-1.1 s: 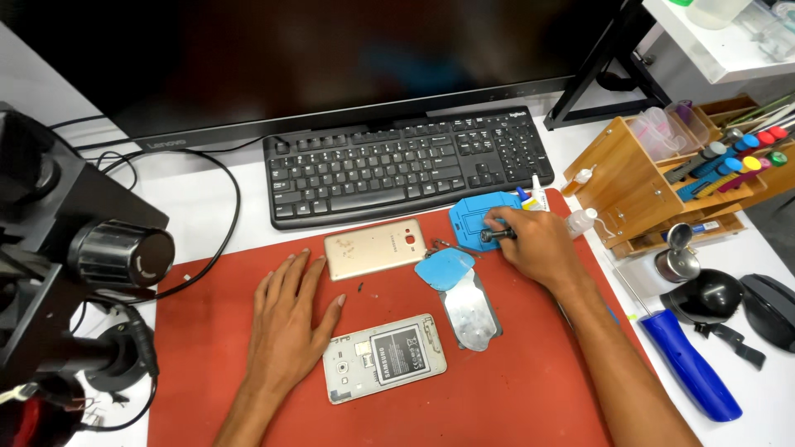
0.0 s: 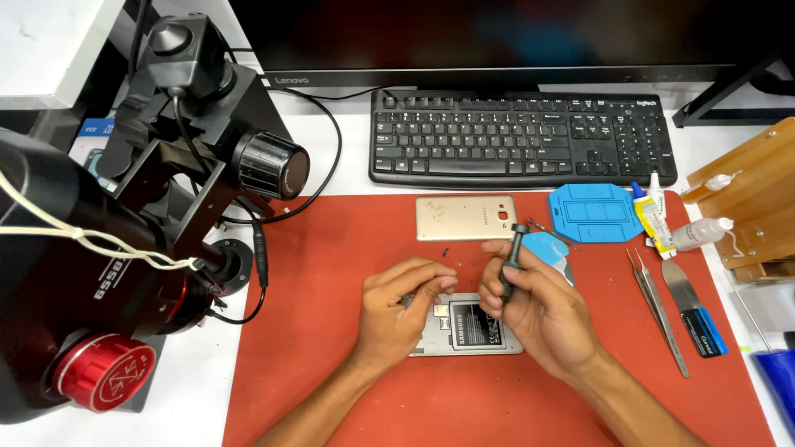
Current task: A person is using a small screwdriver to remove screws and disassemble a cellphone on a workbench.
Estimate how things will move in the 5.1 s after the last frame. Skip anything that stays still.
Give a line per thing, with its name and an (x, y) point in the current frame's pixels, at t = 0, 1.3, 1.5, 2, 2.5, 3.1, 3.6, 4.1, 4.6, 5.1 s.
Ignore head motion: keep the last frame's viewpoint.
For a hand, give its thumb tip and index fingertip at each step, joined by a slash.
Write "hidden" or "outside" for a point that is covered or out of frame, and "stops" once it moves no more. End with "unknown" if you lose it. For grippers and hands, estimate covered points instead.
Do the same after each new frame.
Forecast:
small dark screwdriver: (512, 263) (533, 290) (534, 280) (458, 289) (445, 280) (420, 291) (403, 305) (412, 302) (421, 297) (415, 301)
left hand: (447, 276)/(453, 279) (459, 283)/(471, 282) (446, 273)/(460, 268) (420, 266)/(411, 235) stops
right hand: (508, 272)/(483, 251) (511, 299)/(544, 284) (514, 287)/(546, 274) (444, 306)/(477, 267) (432, 295)/(464, 248) (408, 310)/(423, 266) (394, 319)/(386, 294) (410, 316)/(408, 291) (405, 318)/(423, 282) (413, 321)/(412, 292)

